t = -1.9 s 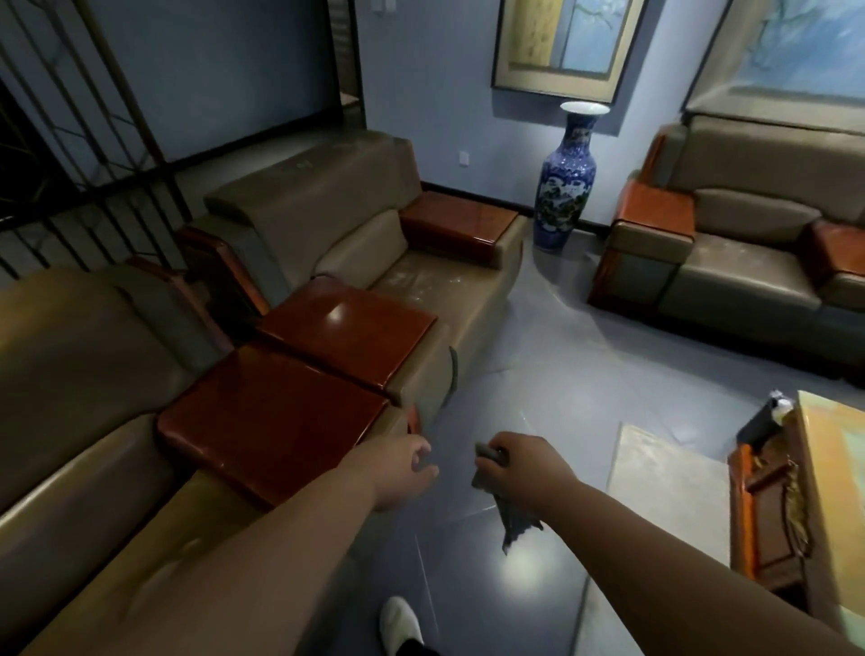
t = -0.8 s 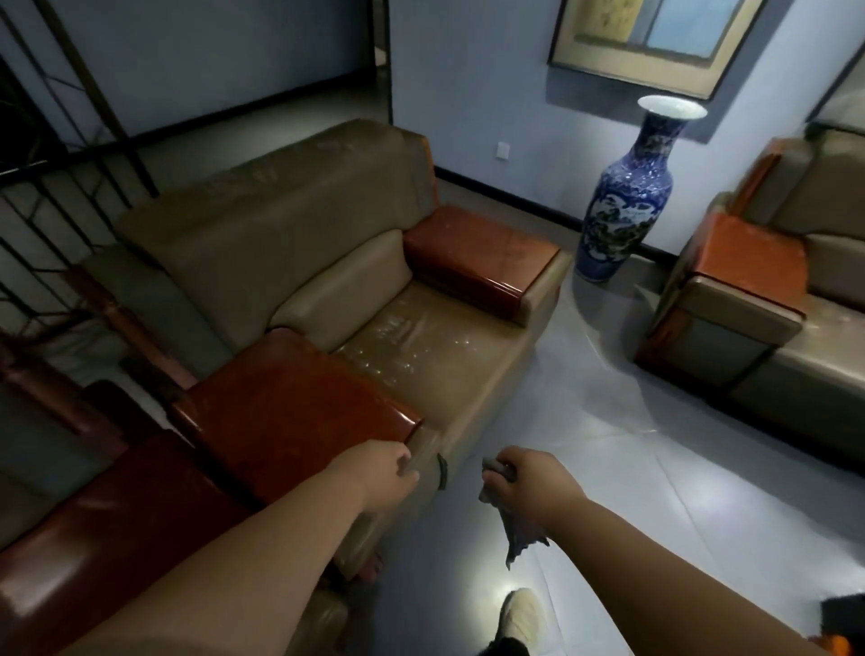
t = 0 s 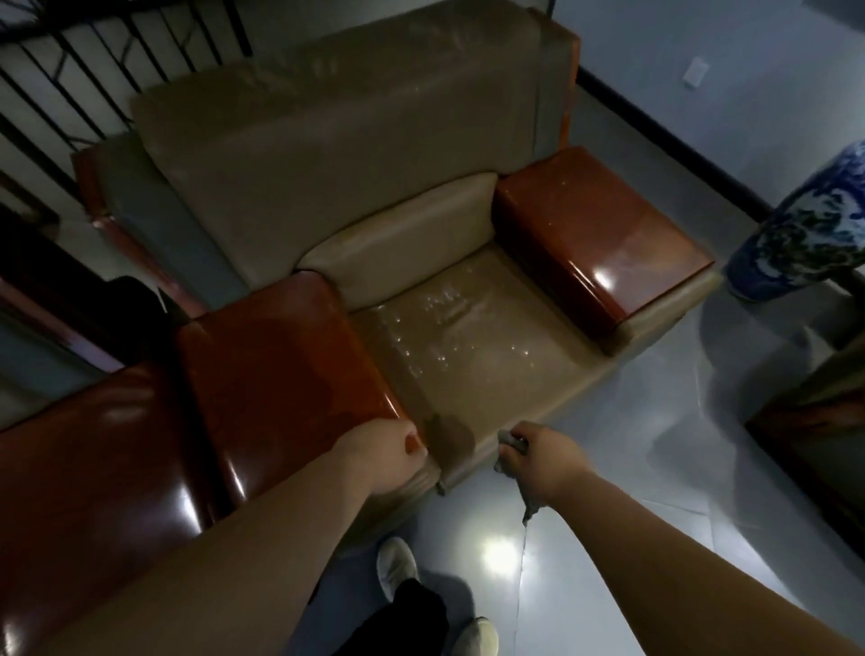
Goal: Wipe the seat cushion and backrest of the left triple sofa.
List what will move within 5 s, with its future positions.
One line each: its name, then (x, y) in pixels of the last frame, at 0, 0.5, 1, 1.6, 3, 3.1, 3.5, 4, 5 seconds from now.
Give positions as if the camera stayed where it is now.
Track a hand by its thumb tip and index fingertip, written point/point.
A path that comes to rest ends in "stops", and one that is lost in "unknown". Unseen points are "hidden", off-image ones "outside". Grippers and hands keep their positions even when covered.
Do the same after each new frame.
small gray cleaning cloth: (520, 473) (475, 400) (460, 412) (466, 432) (449, 436) (429, 399) (431, 411) (423, 379) (404, 352)
left hand: (426, 449)/(418, 436) (426, 425)/(408, 401) (419, 421)/(394, 392) (419, 425)/(396, 397) (419, 429)/(396, 399) (419, 429)/(395, 398) (420, 428)/(396, 398) (420, 429)/(396, 398) (381, 371)/(357, 352)
right hand: (503, 448)/(507, 450) (464, 400)/(464, 398) (456, 417)/(455, 409) (462, 459)/(466, 435) (452, 456)/(429, 444) (433, 415)/(413, 398) (434, 428)/(414, 411) (417, 398)/(407, 375) (401, 369)/(389, 353)

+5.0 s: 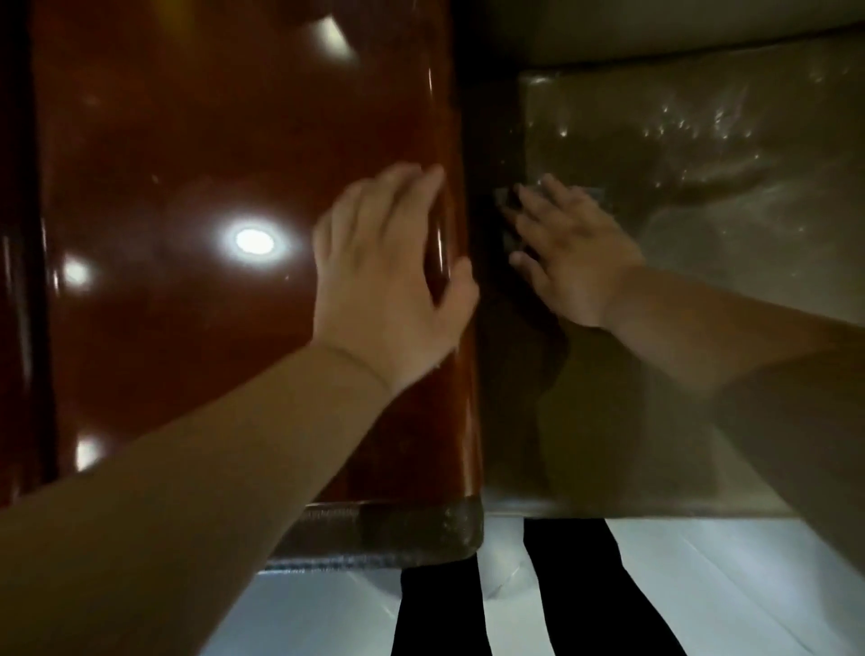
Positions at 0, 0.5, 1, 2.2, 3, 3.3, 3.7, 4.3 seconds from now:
small gray cleaning cloth: (541, 219) (547, 182) (522, 182) (529, 85) (566, 90) (591, 86) (585, 110) (621, 126)
left hand: (462, 256)/(424, 167) (453, 177)/(397, 89) (453, 181)/(397, 97) (441, 73)/outside stops
right hand: (514, 257)/(507, 203) (505, 216)/(502, 166) (479, 223)/(472, 178) (489, 117)/(481, 71) (522, 111)/(549, 66) (558, 103)/(573, 59) (551, 137)/(560, 98) (565, 145)/(598, 115)

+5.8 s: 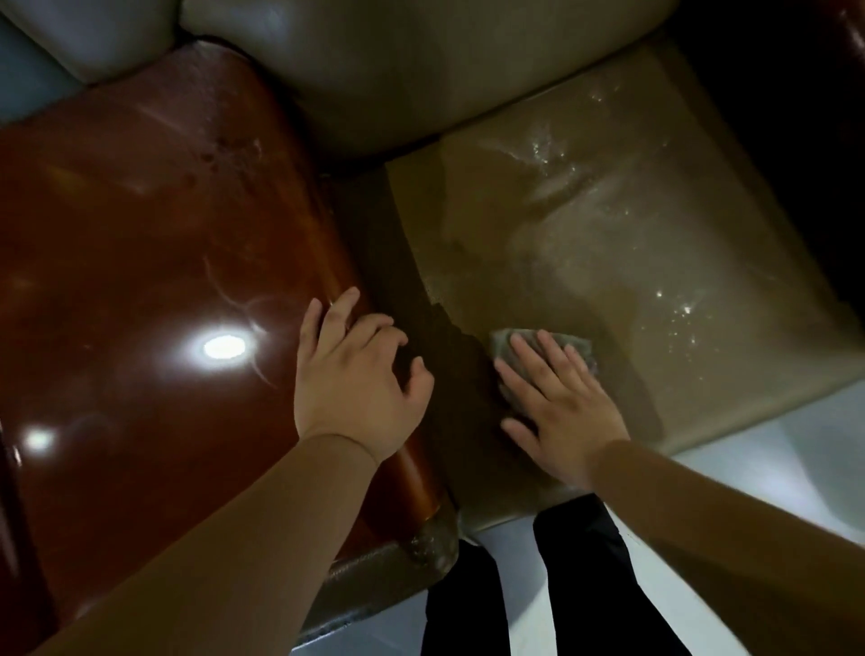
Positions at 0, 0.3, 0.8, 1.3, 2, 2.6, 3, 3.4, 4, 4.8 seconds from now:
small gray cleaning cloth: (542, 361) (652, 319) (695, 360) (738, 341) (790, 302) (786, 274) (779, 242) (760, 215) (641, 272) (707, 152)
left hand: (419, 353)/(401, 344) (421, 353)/(404, 339) (433, 361)/(405, 324) (589, 388)/(547, 328) (593, 347)/(550, 302) (564, 292)/(523, 254) (560, 294)/(520, 255) (558, 295)/(516, 257) (560, 293)/(515, 253) (539, 227)/(494, 198)
right hand: (504, 413)/(501, 355) (607, 335)/(648, 299) (636, 376)/(678, 337) (681, 361)/(708, 319) (764, 330)/(753, 284) (726, 290)/(745, 252) (736, 251)/(744, 226) (728, 220)/(733, 198) (617, 320)/(602, 265) (672, 168)/(695, 142)

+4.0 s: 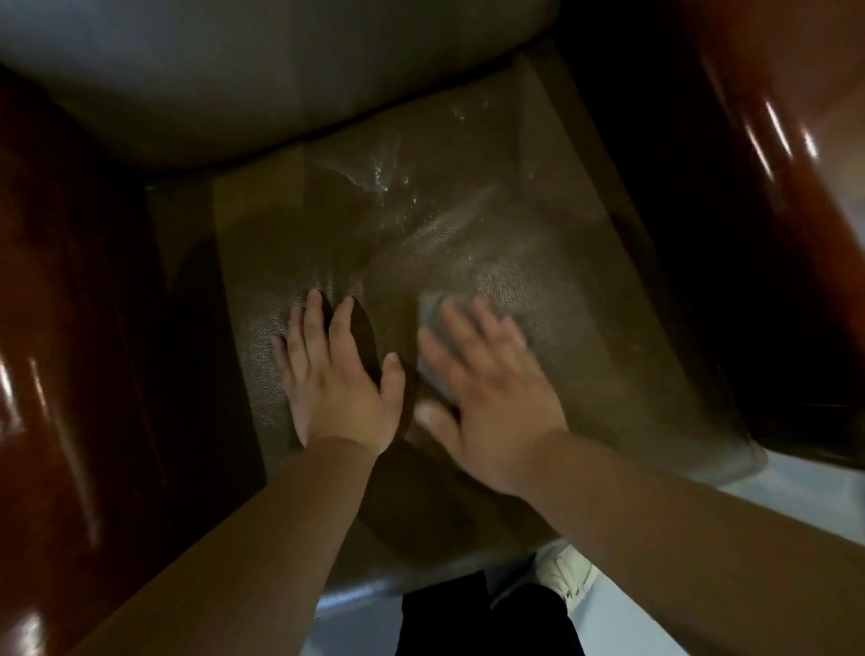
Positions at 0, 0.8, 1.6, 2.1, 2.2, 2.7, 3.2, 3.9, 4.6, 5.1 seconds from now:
small gray cleaning cloth: (462, 338) (563, 195) (492, 148) (500, 133) (422, 164) (346, 191) (331, 164) (507, 84) (556, 84) (558, 97)
left hand: (383, 352)/(337, 300) (362, 272)/(321, 232) (337, 242)/(294, 208) (317, 241)/(292, 210) (312, 239)/(291, 212) (294, 204)/(265, 183) (291, 211)/(266, 183) (361, 179)/(321, 154) (389, 190)/(354, 156) (389, 188)/(354, 153)
right hand: (417, 399)/(425, 325) (517, 212)/(560, 181) (463, 166)/(484, 136) (454, 138)/(491, 121) (380, 200)/(403, 161) (323, 227)/(315, 194) (302, 183)/(305, 157) (456, 107)/(484, 80) (528, 100)/(560, 76) (510, 101)/(546, 81)

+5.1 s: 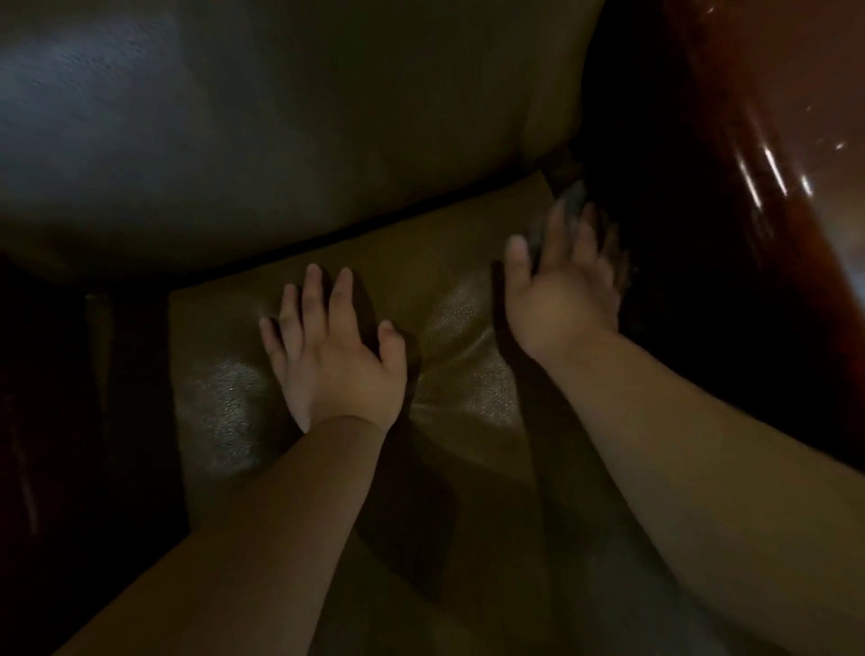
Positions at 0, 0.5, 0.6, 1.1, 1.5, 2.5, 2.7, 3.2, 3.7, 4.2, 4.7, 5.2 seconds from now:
small gray cleaning cloth: (577, 230) (488, 245) (327, 340) outside hidden hidden hidden hidden hidden hidden hidden hidden
left hand: (379, 321)/(338, 272) (335, 378)/(322, 319) (270, 396)/(264, 343) outside unknown
right hand: (524, 235)/(562, 203) (448, 276)/(469, 232) (321, 389)/(302, 332) outside unknown

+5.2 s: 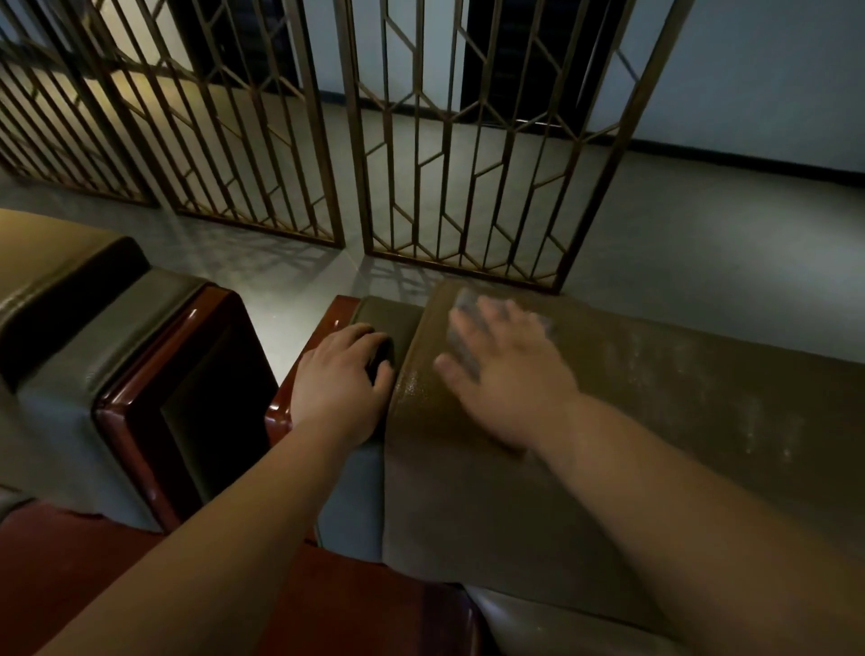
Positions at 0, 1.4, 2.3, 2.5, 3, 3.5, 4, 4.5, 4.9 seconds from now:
small gray cleaning cloth: (487, 327) (581, 425) (599, 388) (676, 353) (720, 413) (710, 424) (678, 363) (787, 438) (823, 475)
left hand: (387, 360)/(382, 332) (513, 374)/(500, 343) (507, 378)/(496, 352) (508, 378)/(497, 354) (517, 378)/(501, 353) (641, 375)/(614, 336) (638, 376)/(606, 341) (627, 377)/(603, 347) (633, 381)/(611, 346)
right hand: (440, 358)/(455, 307) (526, 488)/(529, 401) (590, 438)/(567, 366) (650, 372)/(653, 331) (670, 453)/(673, 394) (689, 455)/(664, 395) (668, 390)/(648, 347) (776, 487)/(759, 427) (815, 524)/(793, 452)

